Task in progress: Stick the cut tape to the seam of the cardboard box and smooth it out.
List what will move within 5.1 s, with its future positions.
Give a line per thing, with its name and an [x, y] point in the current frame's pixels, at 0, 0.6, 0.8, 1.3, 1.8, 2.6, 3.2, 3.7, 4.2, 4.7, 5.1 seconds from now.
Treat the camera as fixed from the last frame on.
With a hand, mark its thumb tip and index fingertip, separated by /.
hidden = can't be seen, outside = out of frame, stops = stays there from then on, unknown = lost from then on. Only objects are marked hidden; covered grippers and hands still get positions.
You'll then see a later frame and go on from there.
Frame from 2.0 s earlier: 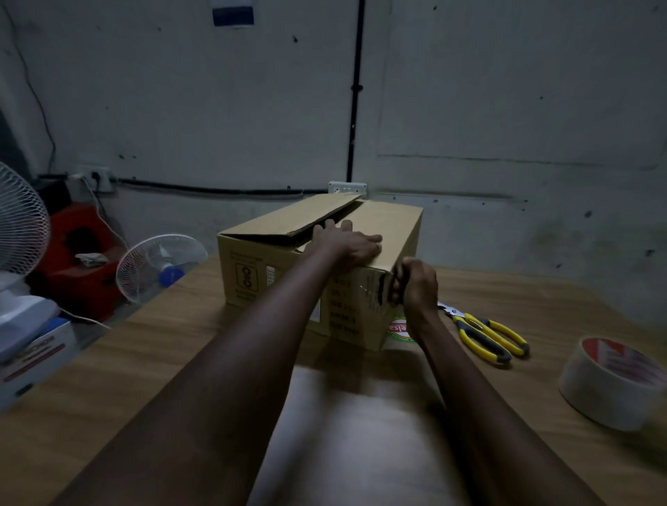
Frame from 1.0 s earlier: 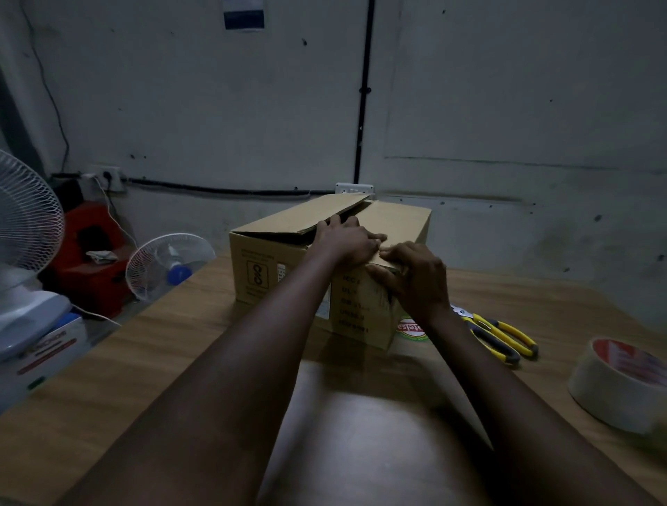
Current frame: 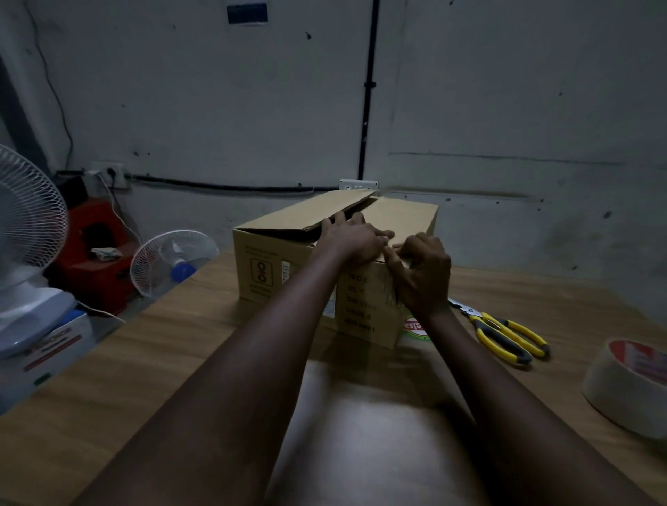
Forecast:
left hand: [383, 237]/[377, 231] [385, 237]/[378, 231] [384, 237]/[383, 231] [384, 237]/[383, 230] [383, 236]/[378, 231] [383, 238]/[373, 232] [382, 237]/[381, 231] [375, 233]/[373, 231] [378, 231]/[375, 221] [374, 237]/[358, 223] [372, 237]/[357, 223]
right hand: [387, 244]/[396, 258] [365, 312]/[423, 257] [430, 262]/[432, 250] [424, 271]/[410, 302] [426, 266]/[408, 297] [409, 268]/[394, 278] [386, 284]/[374, 293] [366, 290]/[364, 315] [360, 286]/[358, 309] [365, 279]/[359, 271] [431, 251]/[411, 275]

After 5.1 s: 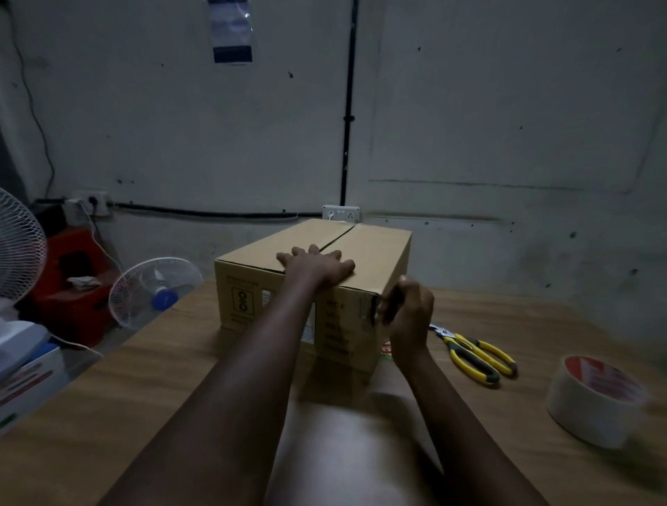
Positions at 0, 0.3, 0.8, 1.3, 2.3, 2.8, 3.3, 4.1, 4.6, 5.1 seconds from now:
right hand: [400, 278]/[382, 301] [394, 295]/[382, 315] [392, 295]/[382, 319] [395, 276]/[386, 281] [341, 326]/[366, 282] [353, 329]/[369, 281] [353, 307]/[369, 284] [356, 318]/[351, 279] [359, 330]/[366, 278] [370, 300]/[369, 275]

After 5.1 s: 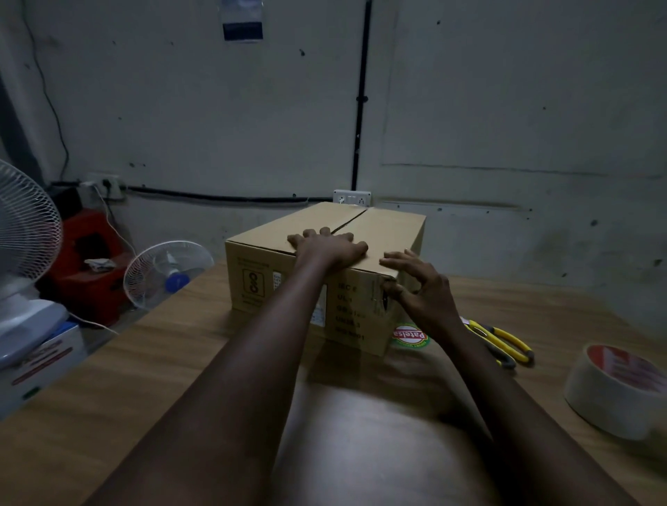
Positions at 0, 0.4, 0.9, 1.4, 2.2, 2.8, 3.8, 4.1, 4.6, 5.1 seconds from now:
right hand: [383, 283]/[382, 258] [385, 306]/[380, 263] [410, 269]/[399, 279] [384, 297]/[383, 304] [384, 316]/[391, 327] [396, 279]/[393, 318] [356, 302]/[382, 261] [356, 291]/[383, 262] [362, 284]/[384, 264] [397, 284]/[409, 262]

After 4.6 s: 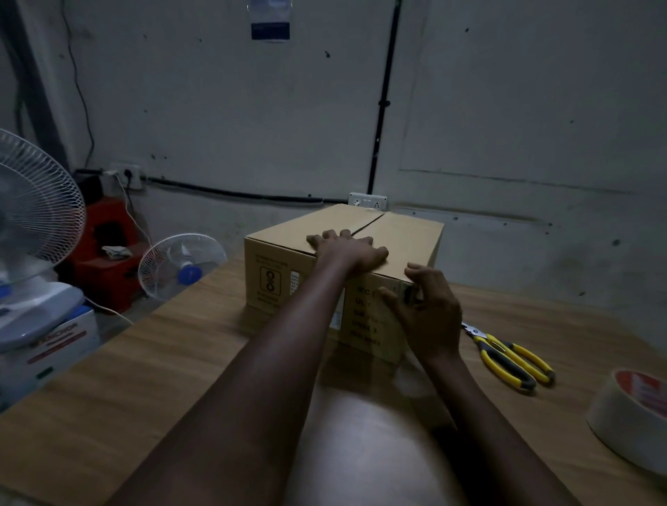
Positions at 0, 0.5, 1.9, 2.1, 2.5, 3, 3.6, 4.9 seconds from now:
brown cardboard box: [343, 279] [343, 279] [343, 279] [343, 279] [343, 279] [343, 279] [343, 277] [382, 238]
left hand: [381, 251]/[365, 240] [381, 252]/[365, 242] [382, 252]/[366, 240] [381, 252]/[366, 240] [381, 251]/[366, 239] [382, 251]/[367, 239] [309, 225]/[289, 226] [364, 161]/[331, 170]
right hand: [382, 290]/[406, 271] [418, 293]/[430, 271] [399, 326]/[423, 275] [400, 318]/[425, 276] [369, 303]/[417, 260] [406, 291]/[424, 261] [424, 303]/[423, 301] [477, 234]/[441, 249]

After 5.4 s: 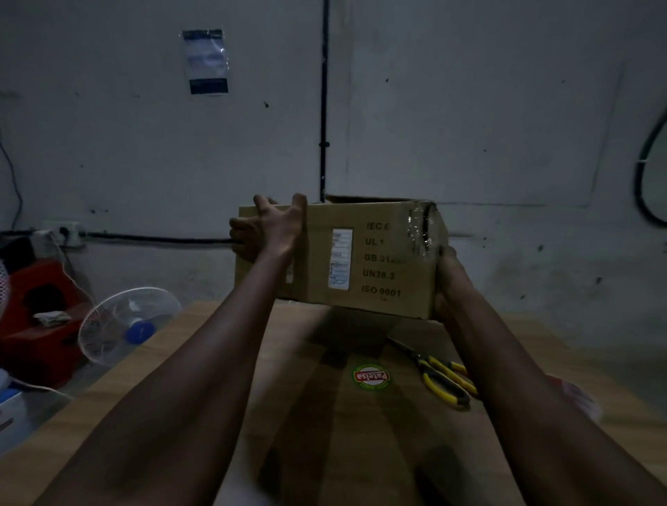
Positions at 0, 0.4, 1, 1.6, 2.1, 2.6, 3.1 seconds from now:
brown cardboard box: [340, 257] [355, 261] [316, 297] [289, 329] [289, 328] [285, 325] [221, 318]
left hand: [299, 195]/[273, 210] [280, 204]/[266, 218] [261, 251]/[242, 256] [270, 281]/[273, 265] [325, 297]/[308, 283] [316, 285]/[302, 293] [256, 297]/[245, 289]
right hand: [435, 242]/[411, 254] [443, 247]/[438, 255] [397, 275]/[382, 286] [392, 288]/[374, 282] [327, 341]/[374, 292] [372, 292]/[364, 295] [292, 283]/[297, 286]

